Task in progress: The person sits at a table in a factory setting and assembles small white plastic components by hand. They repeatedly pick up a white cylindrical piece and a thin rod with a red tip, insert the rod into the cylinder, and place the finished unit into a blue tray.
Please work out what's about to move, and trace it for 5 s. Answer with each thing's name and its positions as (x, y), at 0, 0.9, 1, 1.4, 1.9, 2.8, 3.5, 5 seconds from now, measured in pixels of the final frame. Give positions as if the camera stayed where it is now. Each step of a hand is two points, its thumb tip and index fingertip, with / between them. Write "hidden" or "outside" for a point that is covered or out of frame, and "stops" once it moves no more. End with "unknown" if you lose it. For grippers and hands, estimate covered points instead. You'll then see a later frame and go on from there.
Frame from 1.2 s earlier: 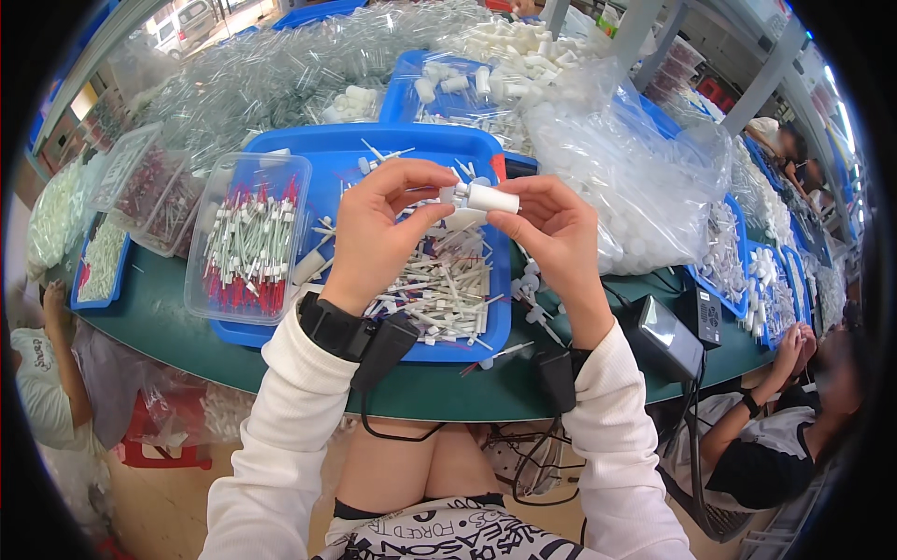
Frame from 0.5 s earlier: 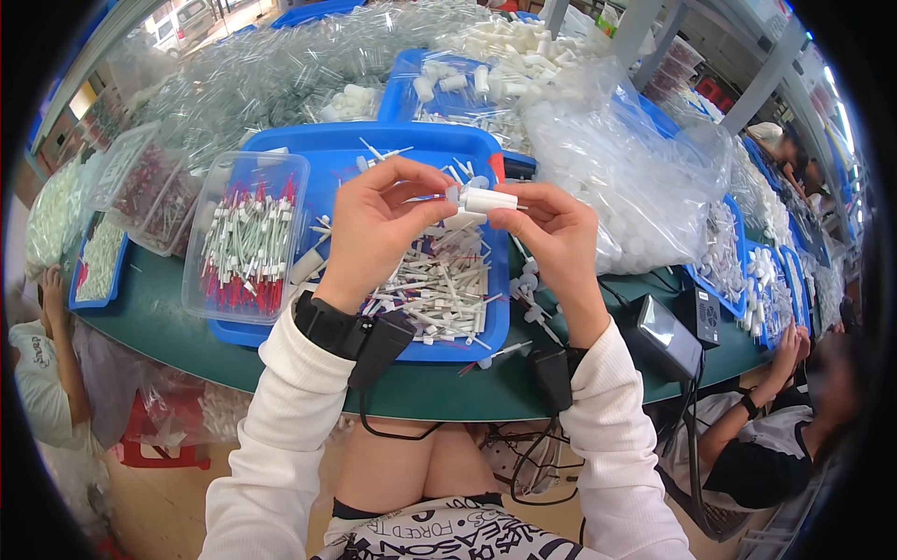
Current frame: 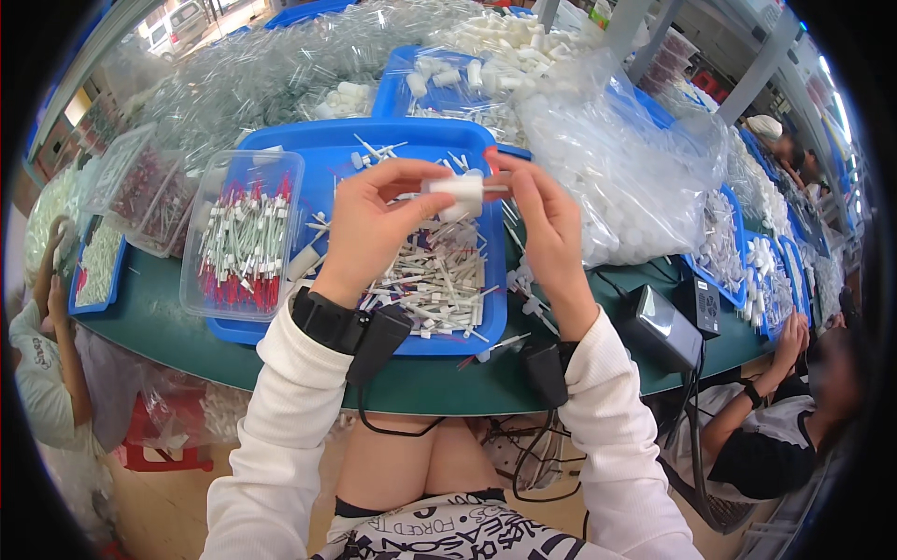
white cylindrical cap with applicator rod: (457, 189) (426, 173) (425, 173) (438, 193) (449, 209) (472, 208) (478, 203) (459, 204)
clear plastic cap sleeve: (493, 188) (472, 205) (491, 190) (494, 200) (490, 211) (487, 211) hidden hidden
left hand: (445, 202)/(442, 167) (431, 184)/(421, 162) (428, 184)/(418, 165) (446, 202)/(436, 182) (447, 212)/(445, 196) (439, 206)/(442, 186) stops
right hand: (499, 194)/(490, 175) (469, 222)/(478, 195) (485, 208)/(491, 185) (487, 218)/(489, 184) (482, 225)/(479, 193) (474, 218)/(472, 193) (476, 214)/(478, 187) (706, 208)/(711, 203)

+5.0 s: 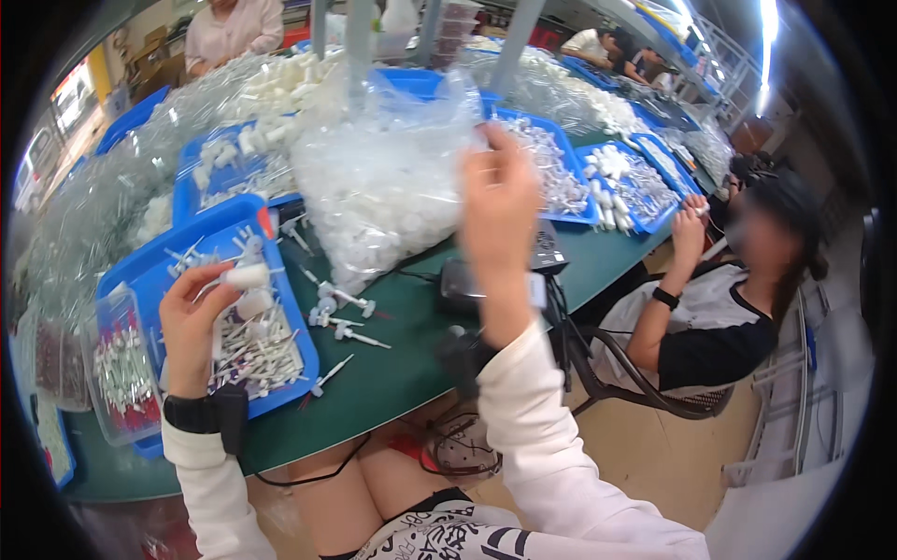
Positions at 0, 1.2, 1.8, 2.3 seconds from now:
white cylindrical cap with applicator rod: (245, 276) (205, 276) (229, 286) (225, 284)
clear bag of white plastic parts: (388, 182) (355, 180) (402, 170) (402, 170)
left hand: (229, 287)/(226, 266) (180, 277)/(183, 262) (199, 273)/(200, 257) (198, 274)/(203, 256)
right hand: (444, 164)/(457, 154) (422, 97)/(413, 106) (496, 134)/(510, 144) (491, 135)/(504, 144)

